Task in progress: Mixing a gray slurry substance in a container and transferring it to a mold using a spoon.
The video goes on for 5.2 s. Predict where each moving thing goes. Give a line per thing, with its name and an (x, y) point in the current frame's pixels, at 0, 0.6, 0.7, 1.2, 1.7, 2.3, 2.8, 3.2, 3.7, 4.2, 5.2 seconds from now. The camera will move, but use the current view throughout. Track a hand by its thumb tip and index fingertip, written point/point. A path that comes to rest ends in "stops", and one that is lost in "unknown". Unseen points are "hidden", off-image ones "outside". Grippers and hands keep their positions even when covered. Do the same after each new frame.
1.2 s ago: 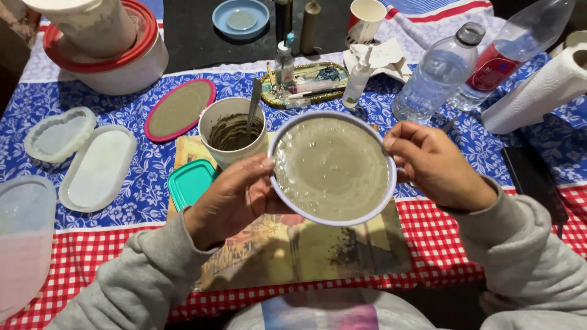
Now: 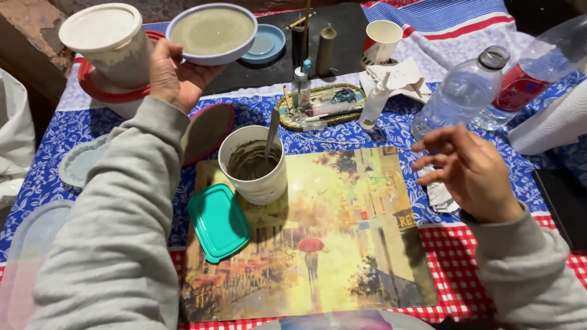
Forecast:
round lavender mold filled with gray slurry: (212, 33) (223, 64) (223, 64) (227, 70) (227, 69) (229, 68) (230, 55) (230, 54) (225, 43) (216, 42) (216, 42)
left hand: (179, 41)/(201, 29) (200, 70)/(211, 59) (200, 71)/(208, 60) (203, 74)/(205, 70) (195, 59)/(204, 61) (198, 61)/(205, 66) (202, 89)/(207, 92) (207, 41)/(211, 50) (212, 44)/(215, 52) (216, 52)/(218, 55) (145, 61)/(86, 38)
right hand: (464, 125)/(427, 140) (578, 169)/(528, 175) (579, 175)/(540, 176) outside/(569, 181) unknown

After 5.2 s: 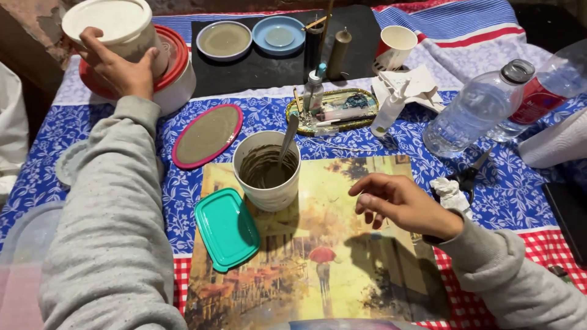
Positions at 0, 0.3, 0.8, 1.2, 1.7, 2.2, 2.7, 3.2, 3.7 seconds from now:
white tub with white lid: (117, 39) (121, 34) (74, 55) (360, 272) (377, 221) stops
teal rectangular lid: (227, 228) (227, 228) (227, 228) (227, 228) (227, 228) (222, 220) (148, 265) (173, 237) (173, 237)
wide white container with red lid: (147, 73) (147, 73) (147, 73) (147, 73) (147, 73) (147, 73) (147, 73) (148, 64) (140, 58)
left hand: (156, 56)/(97, 29) (154, 49)/(102, 37) (91, 131)/(36, 96) outside/(305, 274) (334, 280)/(306, 225) (251, 244)/(194, 214) (164, 294)/(104, 253) (125, 74)/(114, 67) (118, 66)/(118, 65)
right hand: (361, 201)/(351, 198) (401, 194)/(388, 188) (461, 195)/(443, 187) (439, 226)/(415, 222) (452, 213)/(418, 199) (510, 219)/(469, 209) (524, 212)/(481, 202) (521, 199)/(485, 190) (518, 196)/(482, 193)

